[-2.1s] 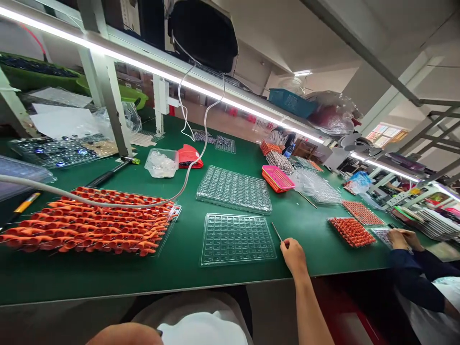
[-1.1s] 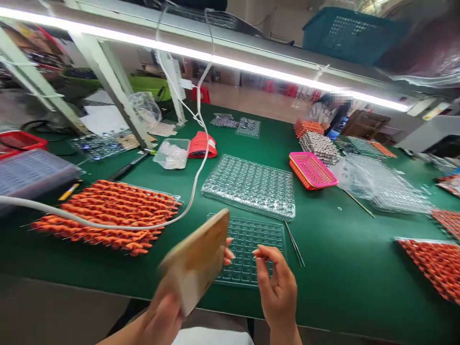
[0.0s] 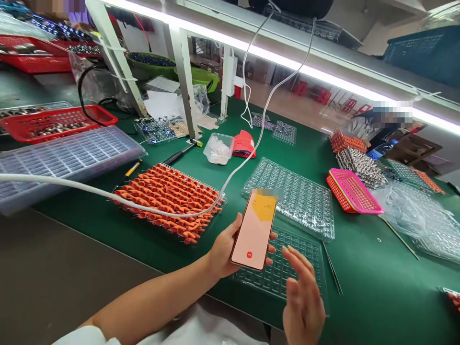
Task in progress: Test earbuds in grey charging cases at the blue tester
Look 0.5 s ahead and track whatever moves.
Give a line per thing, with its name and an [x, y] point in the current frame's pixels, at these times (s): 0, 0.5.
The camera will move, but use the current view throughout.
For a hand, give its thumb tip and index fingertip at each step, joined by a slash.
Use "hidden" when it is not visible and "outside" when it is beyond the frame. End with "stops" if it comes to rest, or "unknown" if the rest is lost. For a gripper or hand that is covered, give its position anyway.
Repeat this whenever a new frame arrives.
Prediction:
right hand: [291, 278]/[288, 256] [256, 273]/[276, 235]

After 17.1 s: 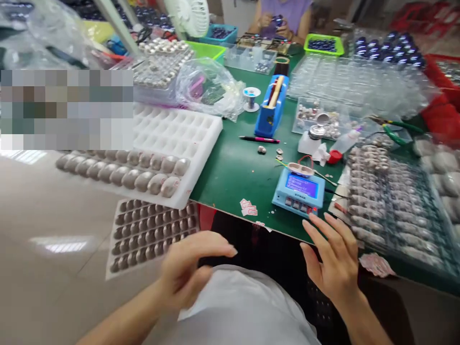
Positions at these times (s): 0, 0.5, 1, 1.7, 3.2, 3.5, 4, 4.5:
grey earbud charging case: hidden hidden hidden hidden hidden [222, 234] [259, 202] [245, 181]
pair of earbuds: hidden hidden hidden hidden hidden hidden [258, 204] [246, 175]

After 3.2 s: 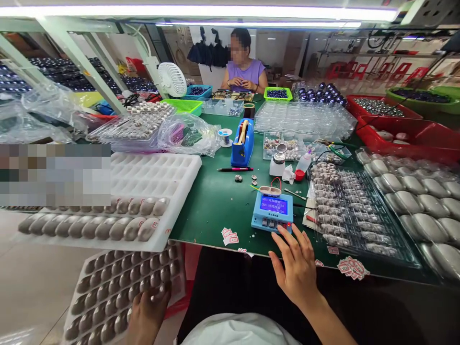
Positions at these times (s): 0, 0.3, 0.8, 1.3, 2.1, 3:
grey earbud charging case: hidden [204, 271] [233, 227] [220, 210] [222, 209] [227, 216]
pair of earbuds: hidden hidden [232, 229] [220, 204] [222, 203] [267, 190]
left hand: [167, 286]/[160, 291] [198, 279]/[197, 263] [227, 236]/[222, 214] [211, 209]/[222, 200] [213, 212]/[218, 196] [228, 227]/[224, 201]
right hand: [274, 250]/[272, 235] [257, 259]/[249, 243] [243, 206]/[241, 195] [233, 208]/[227, 204] [235, 203]/[228, 202] [270, 184]/[271, 186]

